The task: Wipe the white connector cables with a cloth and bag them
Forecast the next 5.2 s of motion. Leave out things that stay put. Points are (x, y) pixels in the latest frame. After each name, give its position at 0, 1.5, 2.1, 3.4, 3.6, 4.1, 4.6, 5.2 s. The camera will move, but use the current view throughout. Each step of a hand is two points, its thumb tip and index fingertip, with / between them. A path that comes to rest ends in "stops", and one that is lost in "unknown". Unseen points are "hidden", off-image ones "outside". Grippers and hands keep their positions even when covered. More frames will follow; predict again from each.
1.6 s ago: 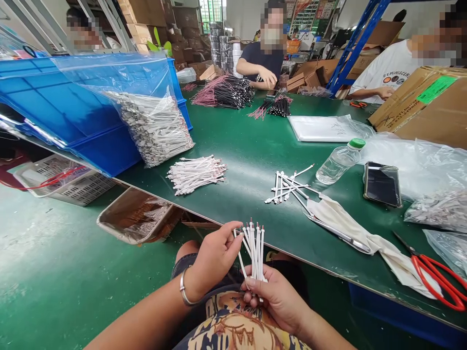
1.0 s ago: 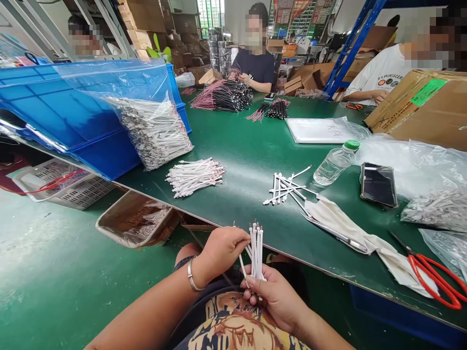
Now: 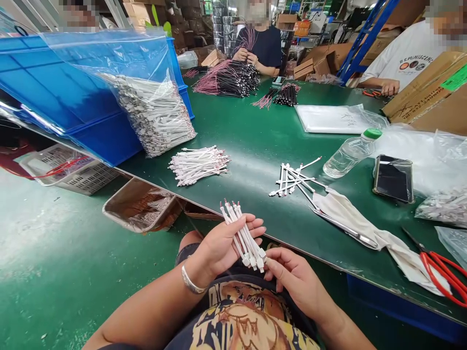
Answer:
left hand: (245, 219)/(252, 218) (240, 221)/(246, 215) (247, 224)/(250, 218) (244, 218)/(251, 213) (244, 216)/(251, 211) (244, 215)/(250, 210) (245, 214)/(252, 209) (248, 213)/(254, 209)
right hand: (268, 260)/(261, 258) (263, 255)/(252, 247) (278, 238)/(267, 248) (271, 247)/(267, 258) (262, 257)/(256, 263) (266, 257)/(256, 255) (265, 249)/(255, 257) (256, 259)/(252, 255)

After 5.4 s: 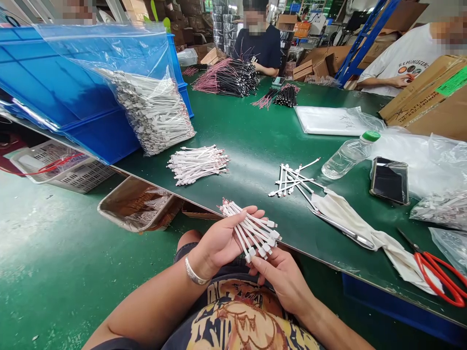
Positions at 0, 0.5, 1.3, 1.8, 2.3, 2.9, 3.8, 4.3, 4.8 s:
bundle of white connector cables: (248, 231) (245, 213) (264, 235) (263, 240) (262, 242) (261, 245) (259, 242) (265, 244) (265, 240)
left hand: (248, 212)/(255, 209) (250, 200)/(259, 196) (246, 249)/(266, 236) (261, 228)/(262, 251) (267, 231)/(271, 246) (266, 237)/(263, 245) (248, 235)/(252, 225) (266, 219)/(265, 219) (257, 209)/(253, 212)
right hand: (253, 258)/(250, 261) (257, 261)/(250, 270) (257, 256)/(244, 261) (256, 249)/(246, 263) (255, 254)/(245, 269) (253, 256)/(240, 277) (252, 254)/(242, 266) (254, 252)/(247, 275) (254, 257)/(245, 261)

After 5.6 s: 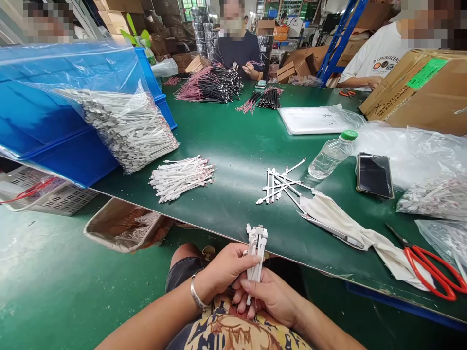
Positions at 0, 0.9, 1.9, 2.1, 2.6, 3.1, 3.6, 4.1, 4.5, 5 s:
bundle of white connector cables: (255, 261) (254, 265) (252, 270) (252, 269) (251, 269) (249, 268) (249, 265) (207, 180) (177, 176) hidden
single white connector cable: hidden hidden hidden hidden hidden hidden (224, 285) (202, 284) (182, 287) (218, 266)
left hand: (261, 257)/(257, 269) (252, 250)/(250, 260) (253, 257)/(248, 264) (252, 253)/(251, 258) (252, 248)/(248, 256) (248, 249)/(244, 260) (245, 256)/(243, 265) (209, 262)/(219, 249) (189, 256)/(198, 266) (234, 249)/(238, 258)
right hand: (242, 281)/(236, 291) (246, 277)/(234, 287) (246, 276)/(229, 286) (247, 274)/(228, 285) (247, 261)/(230, 281) (245, 264)/(230, 283) (239, 272)/(241, 298) (208, 194)/(220, 203) (190, 181)/(192, 165) (347, 204)/(345, 206)

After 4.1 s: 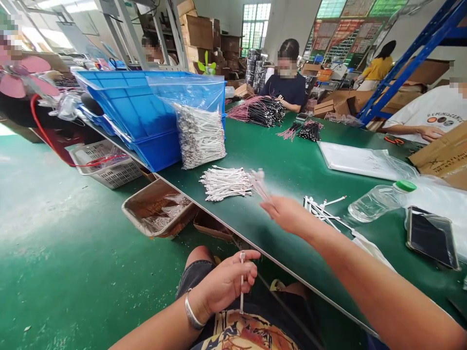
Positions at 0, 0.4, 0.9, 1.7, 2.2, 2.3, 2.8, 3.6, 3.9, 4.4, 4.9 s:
bundle of white connector cables: (260, 190) (228, 179) hidden hidden hidden hidden hidden hidden hidden hidden hidden
single white connector cable: (242, 282) (227, 278) (258, 271) (271, 279) (271, 286) stops
slim metal hand tool: hidden hidden hidden (429, 289) (312, 290) (311, 290) (312, 293) (309, 290) (310, 292) (311, 292) (308, 295)
left hand: (253, 264)/(258, 256) (235, 251)/(240, 264) (280, 259)/(279, 270) (293, 263)/(292, 272) (296, 272)/(294, 284) (296, 272)/(293, 286) (295, 275)/(293, 287) (291, 273)/(289, 287) stops
right hand: (262, 202)/(267, 213) (239, 186)/(242, 173) (405, 253)/(400, 255) (401, 274)/(403, 260) (305, 286)/(293, 268) (306, 286)/(291, 268) (305, 285)/(287, 279) (302, 281)/(284, 268) (301, 287)/(290, 265) (306, 285)/(293, 264) (301, 286)/(287, 267)

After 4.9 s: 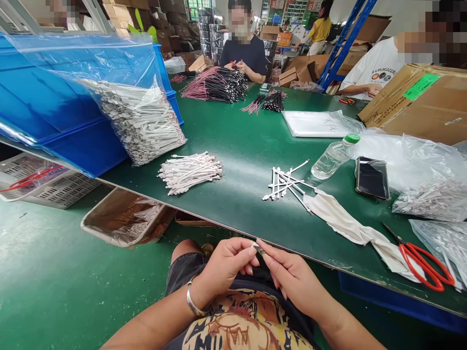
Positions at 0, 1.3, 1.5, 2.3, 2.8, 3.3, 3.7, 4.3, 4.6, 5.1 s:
single white connector cable: (242, 264) (243, 265) (244, 265) (213, 180) stops
small bunch of white connector cables: (285, 183) (285, 183) (285, 183) (285, 183) (287, 182) (285, 182) (275, 185) (286, 189) (280, 189) (282, 194)
left hand: (258, 249)/(259, 260) (259, 248)/(261, 258) (260, 246)/(262, 258) (201, 184)/(194, 172) (288, 198)/(281, 175) (272, 183)/(275, 168) (263, 173)/(264, 165) (275, 196)/(283, 186) (268, 195)/(273, 190) (274, 209)/(285, 187)
right hand: (267, 255)/(257, 242) (268, 252)/(256, 243) (269, 259)/(257, 245) (301, 195)/(296, 184) (291, 189)/(287, 166) (289, 192)/(286, 165) (288, 193)/(279, 171) (294, 197)/(283, 174) (288, 193)/(281, 172) (288, 197)/(280, 175)

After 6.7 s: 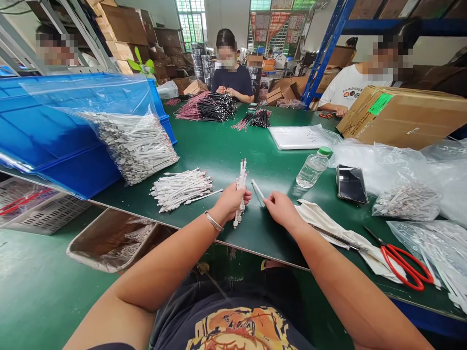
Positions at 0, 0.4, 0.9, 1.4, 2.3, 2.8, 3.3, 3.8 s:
small bunch of white connector cables: (241, 193) (251, 180) (258, 187) (270, 191) (331, 210) (252, 274) stops
left hand: (248, 186)/(246, 189) (263, 178)/(262, 178) (264, 174)/(266, 177) (287, 184)/(285, 188) (271, 244)/(262, 213) (253, 260)/(256, 274) (249, 258)/(251, 279) (246, 257)/(250, 280)
right hand: (264, 200)/(268, 204) (261, 197)/(263, 201) (269, 190)/(267, 186) unknown

